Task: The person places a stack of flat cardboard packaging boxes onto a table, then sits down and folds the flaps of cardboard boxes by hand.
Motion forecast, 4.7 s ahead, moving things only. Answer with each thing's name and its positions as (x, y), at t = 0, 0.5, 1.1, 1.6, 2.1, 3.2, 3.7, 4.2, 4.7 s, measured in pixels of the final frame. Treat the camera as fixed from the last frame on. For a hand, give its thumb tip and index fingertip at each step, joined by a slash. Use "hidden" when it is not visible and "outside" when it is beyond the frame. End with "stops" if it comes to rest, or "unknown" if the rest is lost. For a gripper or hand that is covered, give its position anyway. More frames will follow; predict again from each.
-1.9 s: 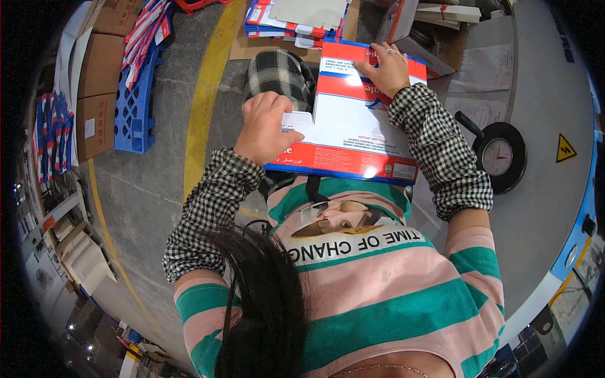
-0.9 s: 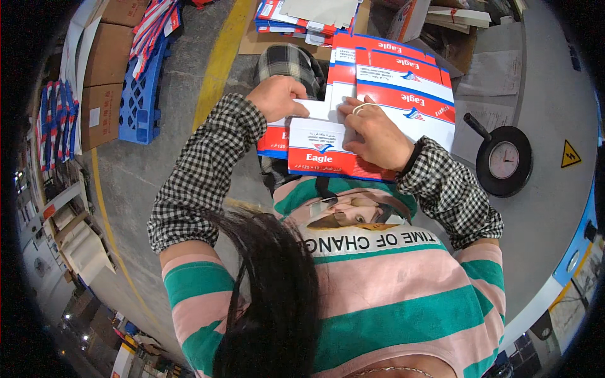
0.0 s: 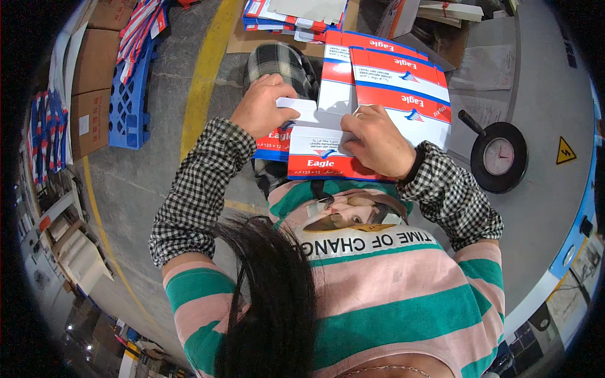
left hand: (293, 113)/(292, 99) (298, 103)/(293, 93) (289, 117)/(288, 99) (307, 111)/(303, 107) (282, 105)/(282, 95) (292, 107)/(287, 99) (284, 106)/(282, 94) (294, 104)/(288, 99) (289, 117)/(297, 111)
right hand: (352, 145)/(350, 132) (348, 140)/(345, 125) (347, 143)/(345, 132) (340, 136)/(338, 124) (343, 139)/(338, 127) (344, 141)/(340, 129) (347, 142)/(338, 125) (344, 142)/(336, 127) (342, 147)/(334, 128)

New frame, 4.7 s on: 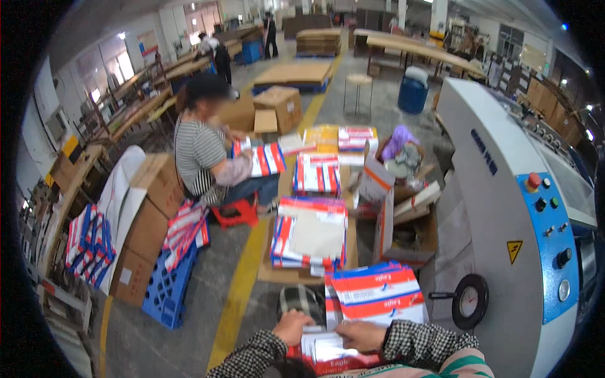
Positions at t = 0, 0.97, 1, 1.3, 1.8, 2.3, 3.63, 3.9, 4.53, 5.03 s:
left hand: (305, 330)/(311, 326) (324, 330)/(326, 329) (324, 330)/(327, 329) (316, 318)/(318, 316) (314, 324)/(314, 319) (311, 319)/(310, 319) (320, 328)/(321, 322) (315, 326)/(316, 321) (308, 319)/(306, 317) (307, 321)/(312, 317)
right hand: (344, 345)/(336, 334) (345, 344)/(337, 333) (345, 344)/(337, 333) (344, 345)/(333, 330) (345, 340)/(334, 327) (347, 342)/(334, 331) (349, 339)/(340, 328) (347, 339)/(339, 327) (353, 341)/(346, 334) (363, 345)/(353, 332)

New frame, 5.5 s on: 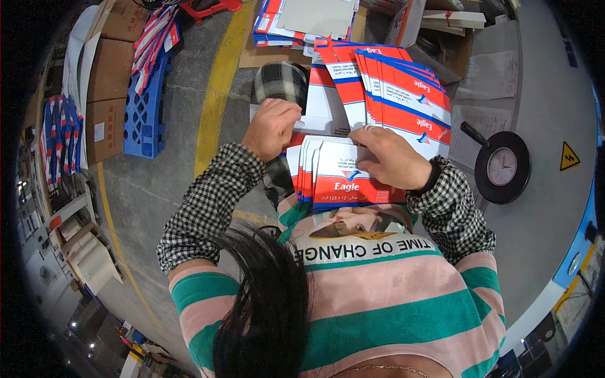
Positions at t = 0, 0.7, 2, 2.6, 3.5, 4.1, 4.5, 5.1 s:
flat red, white and blue Eagle carton: hidden (319, 105) (294, 98) (283, 99) (285, 104) (258, 70) (249, 53) (306, 78)
left hand: (293, 121)/(297, 116) (302, 147)/(308, 137) (294, 166)/(300, 163) (294, 166)/(296, 168) (272, 157)/(270, 147) (255, 137)/(254, 130) (248, 136)/(246, 129) (274, 151)/(275, 143)

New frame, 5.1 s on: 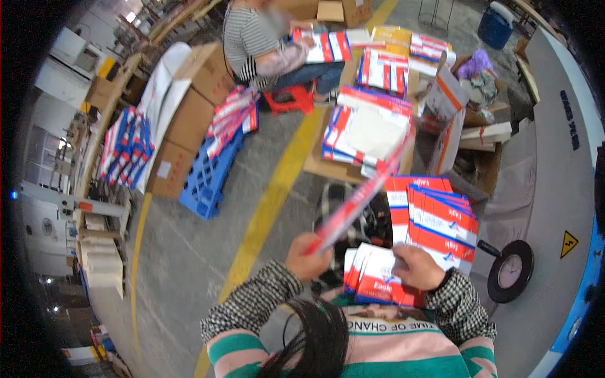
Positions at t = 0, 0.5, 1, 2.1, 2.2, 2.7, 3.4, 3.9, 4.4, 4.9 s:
stack of flat red, white and blue Eagle cartons: (430, 241) (432, 237) (432, 235) (425, 228) (425, 225) (431, 231) stops
flat red, white and blue Eagle carton: (364, 198) (379, 193) (337, 167) (356, 168) (343, 167) (328, 173) (327, 168) (342, 171) (344, 177) (338, 192)
left hand: (328, 252)/(329, 246) (338, 253)/(330, 251) (329, 235)/(324, 233) (338, 235)/(343, 219) (341, 230)/(346, 212) (337, 241)/(342, 224) (345, 236)/(352, 219) (353, 238)/(358, 226) (347, 239)/(354, 232) (335, 237)/(339, 226)
right hand: (398, 271)/(397, 255) (392, 267)/(392, 250) (392, 265)/(392, 247) (403, 262)/(402, 244) (403, 261)/(403, 243) (395, 264)/(396, 248) (394, 265)/(394, 247) stops

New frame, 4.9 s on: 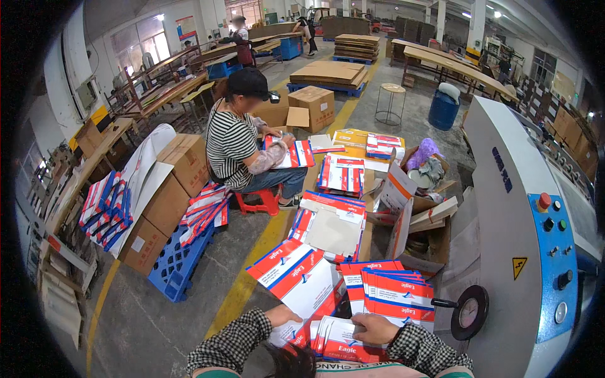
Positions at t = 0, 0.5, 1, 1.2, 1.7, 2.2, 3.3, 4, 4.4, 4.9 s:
flat red, white and blue Eagle carton: (301, 283) (307, 281) (320, 274) (332, 302) (332, 303) (334, 300) (334, 298) (329, 305) (329, 296) (322, 299)
left hand: (301, 321)/(303, 313) (309, 327)/(317, 318) (314, 310)/(318, 304) (328, 326)/(326, 319) (318, 323)/(320, 318) (317, 321)/(320, 316) (317, 323)/(319, 318) (321, 329)/(318, 334) (322, 328)/(327, 328) (319, 329)/(325, 328)

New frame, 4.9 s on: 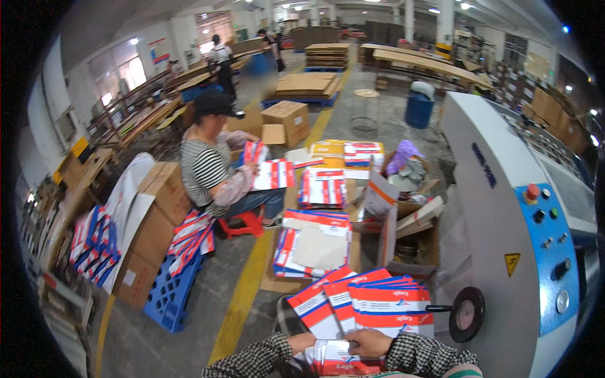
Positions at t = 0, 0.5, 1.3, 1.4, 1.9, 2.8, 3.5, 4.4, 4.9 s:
stack of flat red, white and blue Eagle cartons: (386, 317) (367, 308) (369, 310) (369, 310) (369, 311) (366, 314) (366, 303) (364, 317) (358, 306)
left hand: (319, 344)/(326, 342) (319, 337)/(325, 334) (309, 331)/(314, 334) (310, 328)/(316, 332) (333, 317)/(340, 319) (344, 321)/(349, 317) (333, 336)/(338, 313) (337, 332)/(330, 311) (311, 348)/(310, 353)
right hand: (351, 352)/(346, 341) (327, 345)/(322, 340) (328, 350)/(322, 340) (329, 349)/(323, 340) (332, 346)/(325, 336) (396, 272)/(414, 273) (412, 307)/(408, 289) (400, 331)/(395, 315) (390, 307)/(386, 305)

